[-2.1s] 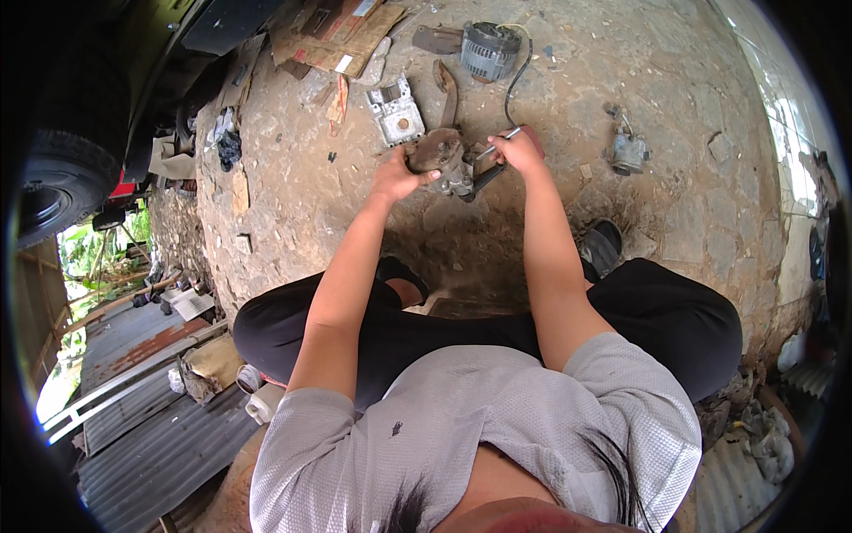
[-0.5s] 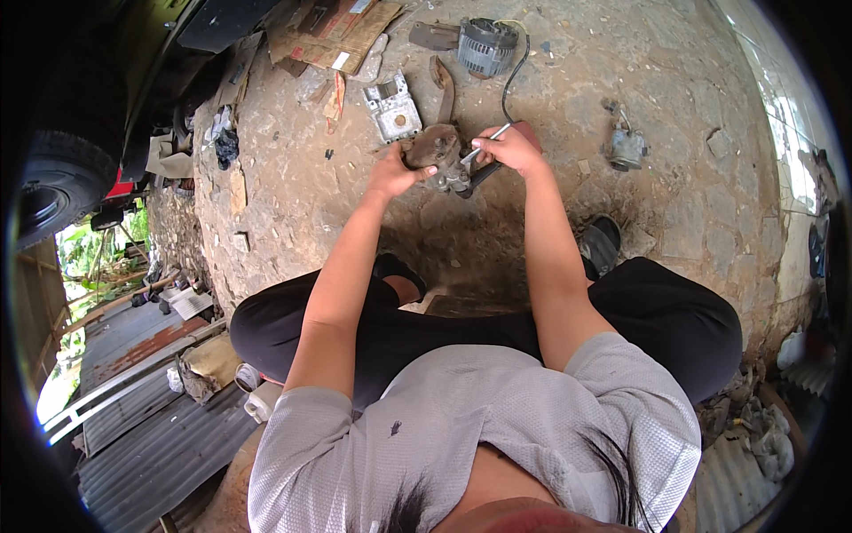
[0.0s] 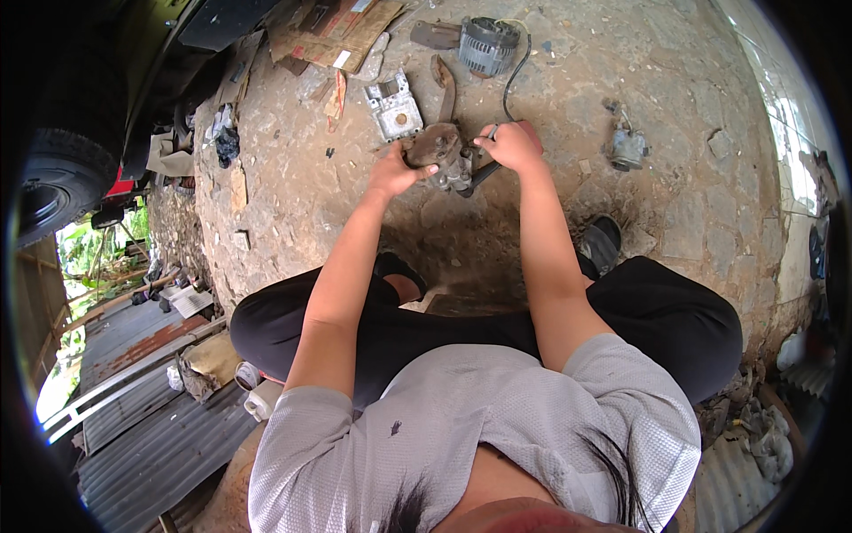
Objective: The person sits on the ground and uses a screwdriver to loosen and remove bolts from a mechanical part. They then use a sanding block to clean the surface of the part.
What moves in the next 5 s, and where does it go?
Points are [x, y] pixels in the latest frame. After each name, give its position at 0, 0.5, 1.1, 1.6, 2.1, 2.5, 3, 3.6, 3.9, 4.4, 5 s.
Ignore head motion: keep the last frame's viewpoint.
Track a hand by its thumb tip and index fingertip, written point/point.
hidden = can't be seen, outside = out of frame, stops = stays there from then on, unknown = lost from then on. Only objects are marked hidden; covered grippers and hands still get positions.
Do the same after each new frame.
thin metal screwdriver: [485, 141] [473, 146] [473, 186] [476, 187] [469, 196] [480, 192] [483, 216] [487, 213] [479, 204] [479, 210] [481, 122]
rusty mechanical part with bracket: [439, 153] [440, 152] [443, 153] [444, 151] [444, 151] [445, 150] [445, 151] [447, 152] [445, 149] [449, 148] [421, 165]
left hand: [437, 171]/[402, 147] [439, 168]/[405, 147] [449, 168]/[415, 139] [453, 166]/[420, 139] [452, 165]/[418, 136] [452, 164]/[419, 138] [454, 166]/[422, 138] [457, 166]/[422, 137] [454, 166]/[421, 139] [442, 149]/[418, 136] [428, 218]/[406, 187]
right hand: [473, 142]/[483, 142] [460, 158]/[467, 158] [460, 189]/[464, 186] [464, 186]/[466, 182] [460, 197]/[462, 193] [469, 188]/[471, 184] [475, 216]/[470, 206] [481, 208]/[477, 201] [475, 202]/[472, 196] [468, 204]/[466, 196] [465, 122]/[475, 121]

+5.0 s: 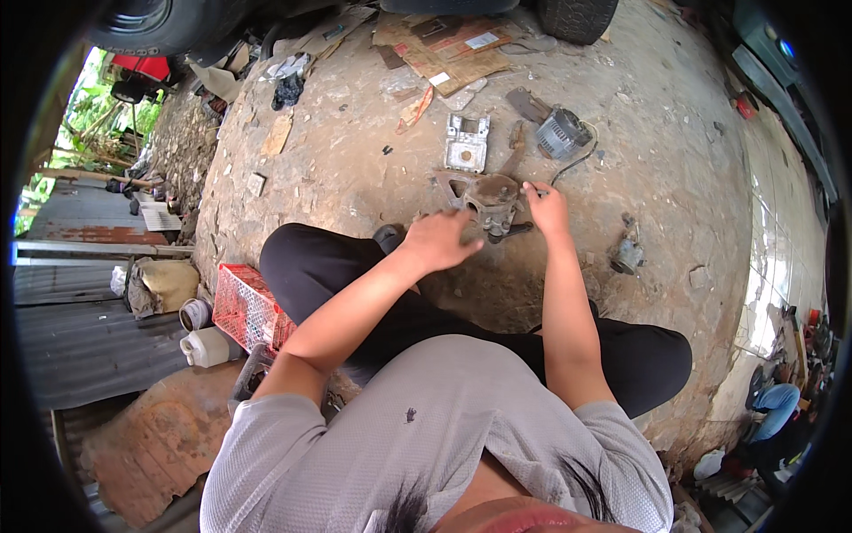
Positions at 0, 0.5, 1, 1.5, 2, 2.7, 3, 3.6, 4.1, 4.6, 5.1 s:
thin metal screwdriver: [535, 191] [541, 178] [527, 183] [528, 175] [510, 170] [536, 193] [515, 208] [507, 216] [510, 219] [518, 210] [523, 205]
left hand: [479, 245]/[466, 213] [462, 228]/[456, 201] [476, 214]/[470, 191] [478, 212]/[470, 194] [476, 214]/[472, 198] [480, 226]/[483, 201] [482, 223]/[482, 204] [476, 225]/[481, 201] stops
right hand: [525, 185]/[529, 188] [531, 173]/[534, 178] [522, 171]/[521, 178] [517, 168]/[518, 175] [497, 168]/[501, 172] [525, 191]/[532, 191] [507, 208]/[510, 201] [504, 210]/[505, 206] [507, 212]/[508, 208] [515, 204]/[516, 201] [516, 199]/[516, 201]

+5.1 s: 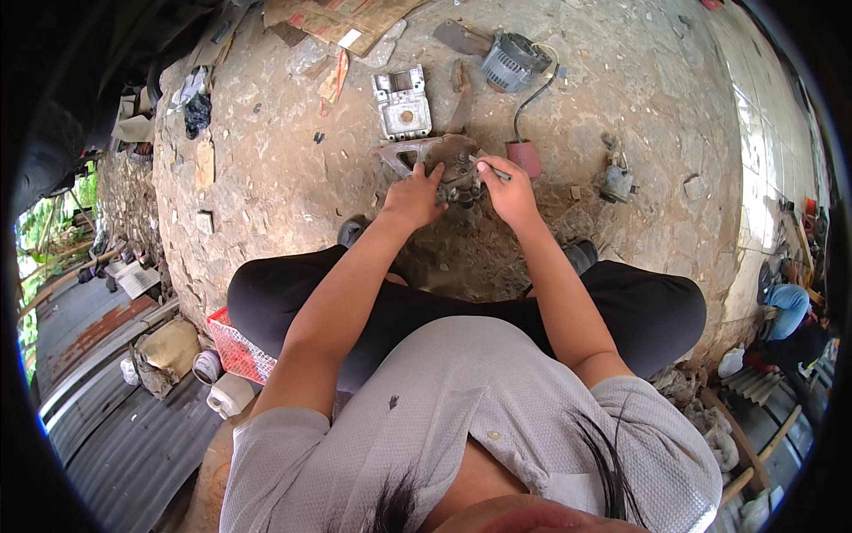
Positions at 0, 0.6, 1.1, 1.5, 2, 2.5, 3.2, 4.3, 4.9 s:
thin metal screwdriver: [491, 169] [496, 162] [518, 170] [546, 181] hidden hidden [554, 172] stops
red sanding block: [524, 159] [524, 159] [524, 159] [524, 159] [519, 161] [527, 177] [449, 169] [486, 163] [474, 157]
right hand: [482, 163]/[482, 163] [487, 159]/[485, 159] [514, 153]/[506, 164] [538, 183]/[538, 185] [526, 150]/[527, 129] [537, 172]/[539, 144] [475, 183]/[457, 158] [501, 168]/[489, 146] [491, 163]/[481, 136]

